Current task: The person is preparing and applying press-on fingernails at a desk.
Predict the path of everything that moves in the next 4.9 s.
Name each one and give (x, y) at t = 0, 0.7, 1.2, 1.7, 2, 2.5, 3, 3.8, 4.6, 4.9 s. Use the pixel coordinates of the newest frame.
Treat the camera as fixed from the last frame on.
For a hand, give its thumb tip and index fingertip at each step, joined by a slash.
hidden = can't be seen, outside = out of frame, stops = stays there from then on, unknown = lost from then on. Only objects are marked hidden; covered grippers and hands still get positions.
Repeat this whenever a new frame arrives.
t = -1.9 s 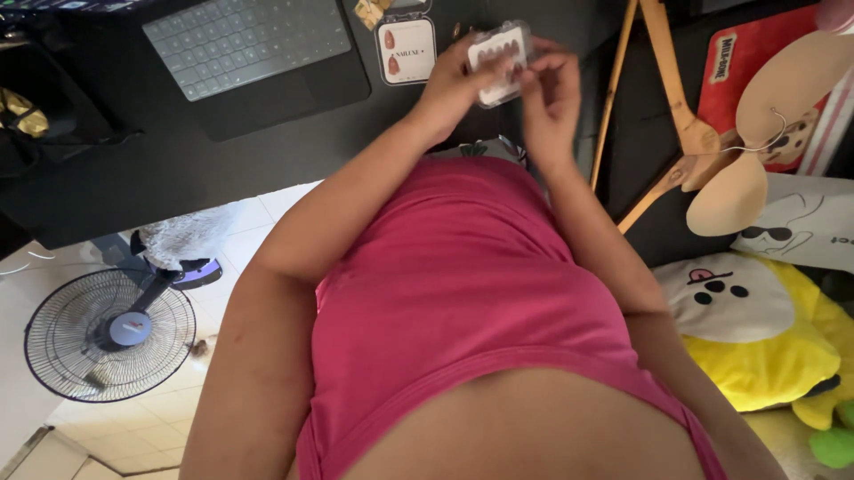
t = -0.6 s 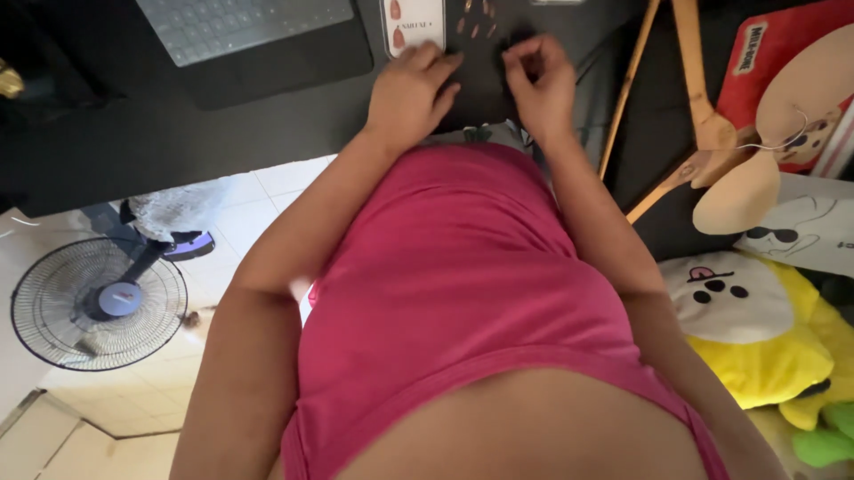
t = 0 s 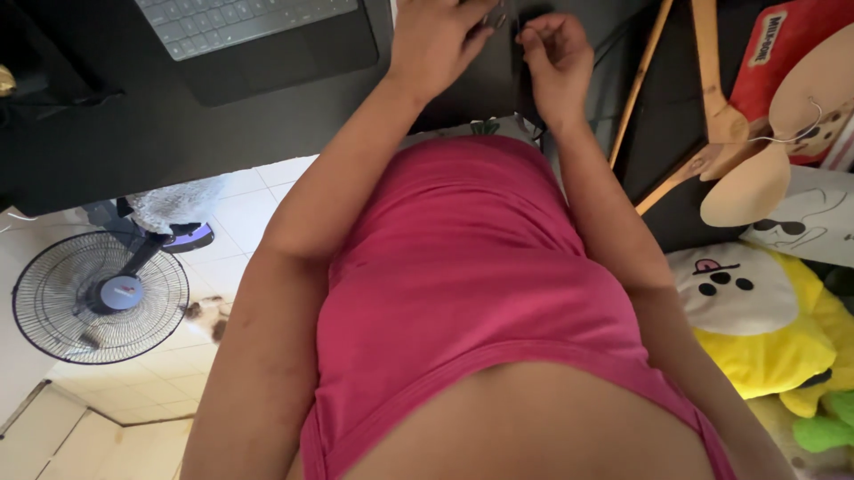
pink glitter press-on nail: hidden hidden (488, 66) (492, 71) (492, 64) (505, 57) (521, 48) (590, 132) (706, 187) (703, 239)
left hand: (487, 29)/outside (433, 56)/(432, 32) (477, 82)/(484, 53) (487, 83)/(491, 64) (487, 77)/(492, 53) (474, 35)/(490, 7) (511, 46)/(501, 38) (568, 128)/(580, 116) (658, 185)/(685, 156) (669, 262)/(696, 195)
right hand: (528, 32)/(531, 27) (530, 32)/(535, 26) (497, 66)/(505, 41) (502, 72)/(510, 48) (508, 62)/(504, 59) (518, 55)/(517, 53) (538, 44)/(533, 40) (605, 136)/(621, 123) (666, 195)/(748, 161) (658, 235)/(739, 201)

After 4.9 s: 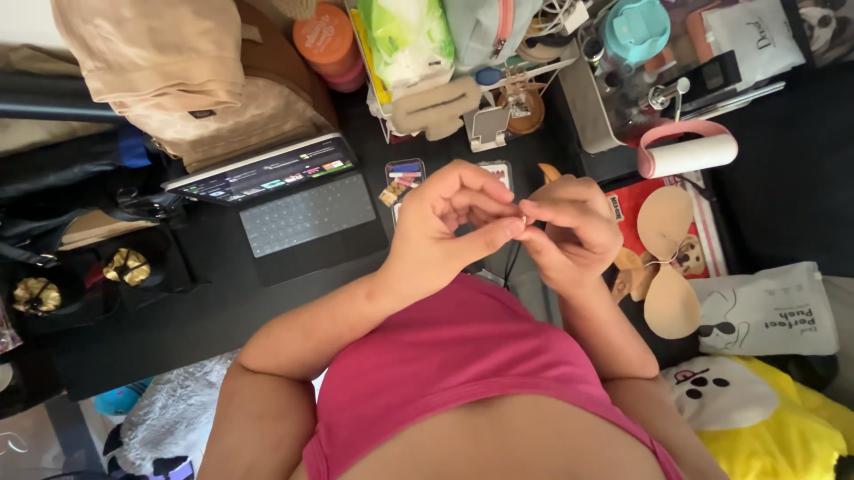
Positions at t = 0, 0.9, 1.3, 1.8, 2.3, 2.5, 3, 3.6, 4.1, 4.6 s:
pink glitter press-on nail: (523, 220) (520, 196) (520, 191) (520, 193) (519, 198) (520, 202) (513, 199) (513, 204) stops
left hand: (512, 229)/(504, 195) (501, 200)/(500, 184) (497, 188)/(505, 175) (505, 193)/(510, 173) (499, 192)/(507, 180) (501, 197)/(512, 190) (499, 199)/(508, 197) (500, 203)/(512, 202) (500, 209)/(508, 207) (495, 207)/(505, 205)
right hand: (512, 231)/(530, 203) (515, 207)/(540, 184) (513, 201)/(534, 176) (513, 201)/(537, 176) (513, 207)/(531, 183) (511, 216)/(524, 186) (505, 215)/(524, 183) (507, 214)/(521, 184) (511, 221)/(523, 190) (522, 219)/(527, 189)

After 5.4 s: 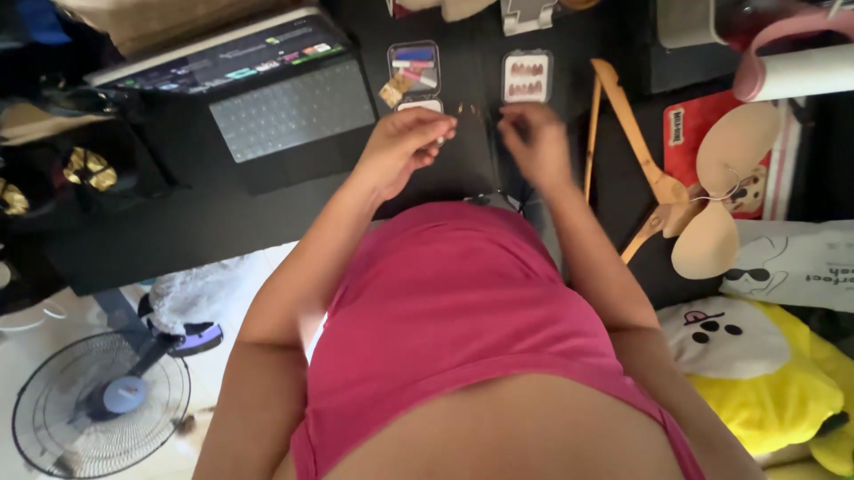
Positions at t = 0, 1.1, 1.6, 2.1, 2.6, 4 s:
pink glitter press-on nail: (451, 124) (433, 149) (463, 125) hidden hidden hidden
pink glitter press-on nail: hidden hidden (477, 123) (547, 207) (557, 254) (516, 152)
left hand: (442, 126)/(449, 125) (424, 150)/(431, 151) (450, 128)/(461, 129) (528, 207)/(537, 198) (539, 260)/(547, 250) (451, 163)/(459, 157)
right hand: (504, 123)/(507, 109) (451, 131)/(455, 114) (477, 132)/(488, 107) (530, 221)/(564, 191) (539, 263)/(569, 234) (508, 160)/(519, 144)

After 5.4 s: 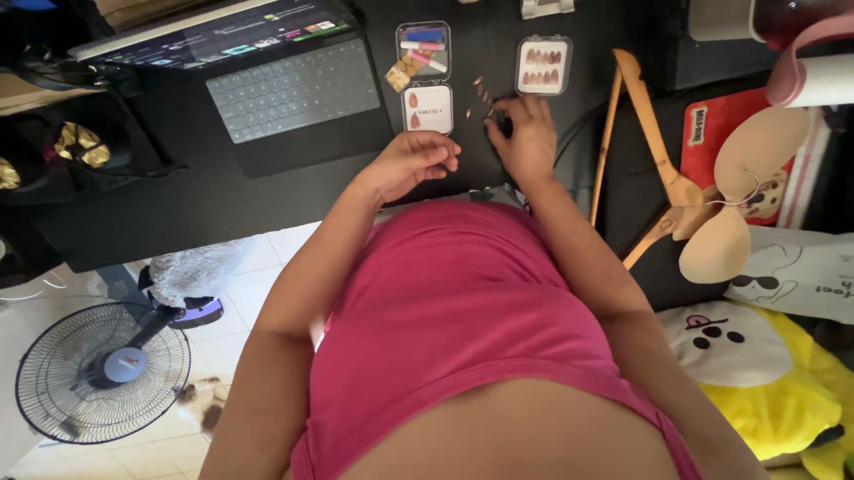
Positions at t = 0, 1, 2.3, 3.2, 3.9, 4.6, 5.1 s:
left hand: (443, 151)/(454, 150) (429, 135)/(441, 136) (426, 137)/(436, 138) (448, 158)/(449, 147) (446, 150)/(443, 140) (439, 142)/(440, 133) (441, 137)/(441, 131)
right hand: (488, 123)/(497, 110) (472, 95)/(486, 84) (480, 123)/(480, 107) (479, 121)/(481, 107) (479, 125)/(486, 116) (464, 127)/(465, 110) (475, 119)/(484, 106)

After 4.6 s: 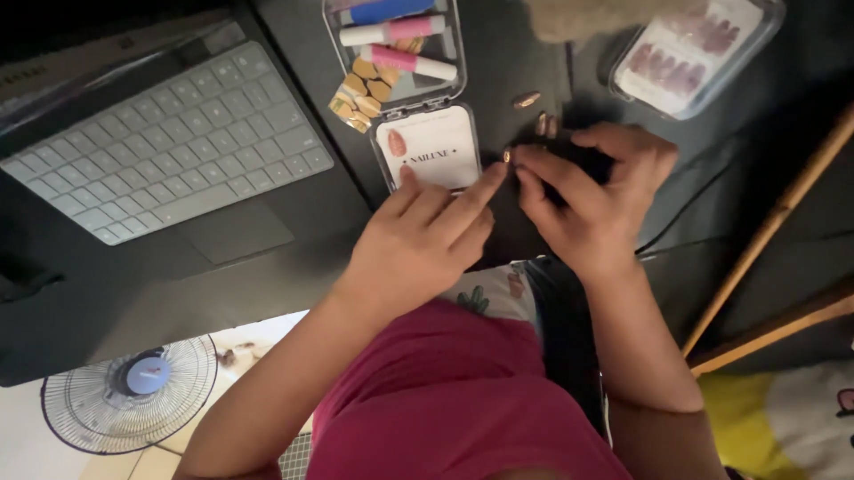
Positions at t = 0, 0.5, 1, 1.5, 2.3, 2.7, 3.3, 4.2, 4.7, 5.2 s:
white Nailuxe nail card: (430, 152) (430, 152) (430, 152) (430, 152) (430, 152) (430, 152) (430, 152) (430, 152) (430, 152) (511, 145)
left hand: (468, 227)/(471, 214) (473, 224)/(471, 214) (477, 207)/(472, 202) (471, 213)/(470, 208) (507, 155)/(504, 148) (513, 138)/(519, 132) (515, 157)/(525, 133) (504, 178)/(519, 147) (497, 203)/(502, 168) (499, 213)/(491, 180)
right hand: (524, 171)/(527, 156) (548, 166)/(568, 150) (515, 132)/(559, 115) (527, 120)/(543, 93) (562, 153)/(574, 144) (569, 170)/(568, 150) (560, 171)/(570, 160) (538, 174)/(559, 159) (596, 146)/(610, 134) (526, 184)/(518, 166)

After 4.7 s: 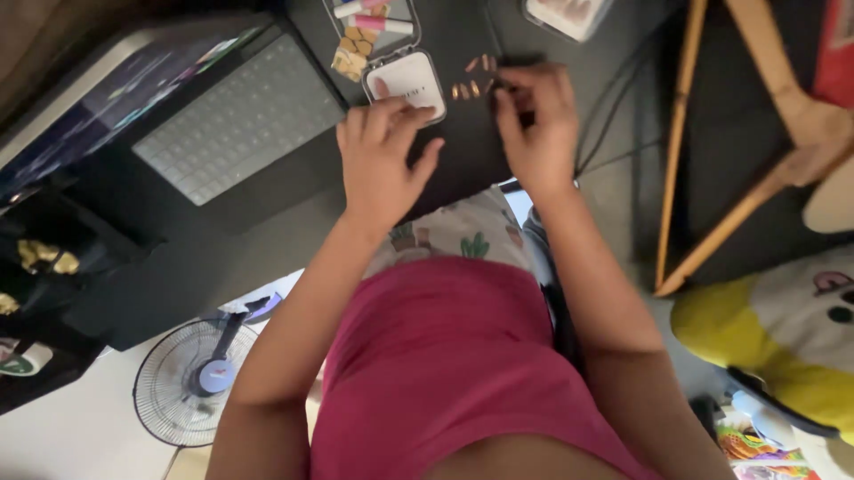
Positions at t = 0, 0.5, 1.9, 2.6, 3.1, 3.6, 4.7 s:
white Nailuxe nail card: (406, 89) (437, 123) (451, 124) (426, 154) (448, 394) (456, 388) (453, 269)
small pink press-on nail: hidden hidden hidden hidden (512, 395) (494, 398) (473, 289)
left hand: (436, 146)/(430, 112) (437, 150)/(417, 115) (431, 128)/(442, 110) (440, 156)/(431, 126) (478, 376)/(481, 337) (481, 373)/(487, 344) (470, 264)/(478, 243)
right hand: (505, 93)/(508, 78) (447, 119)/(431, 98) (529, 101)/(532, 72) (512, 124)/(518, 102) (533, 385)/(534, 425) (519, 390)/(510, 425) (493, 285)/(484, 287)

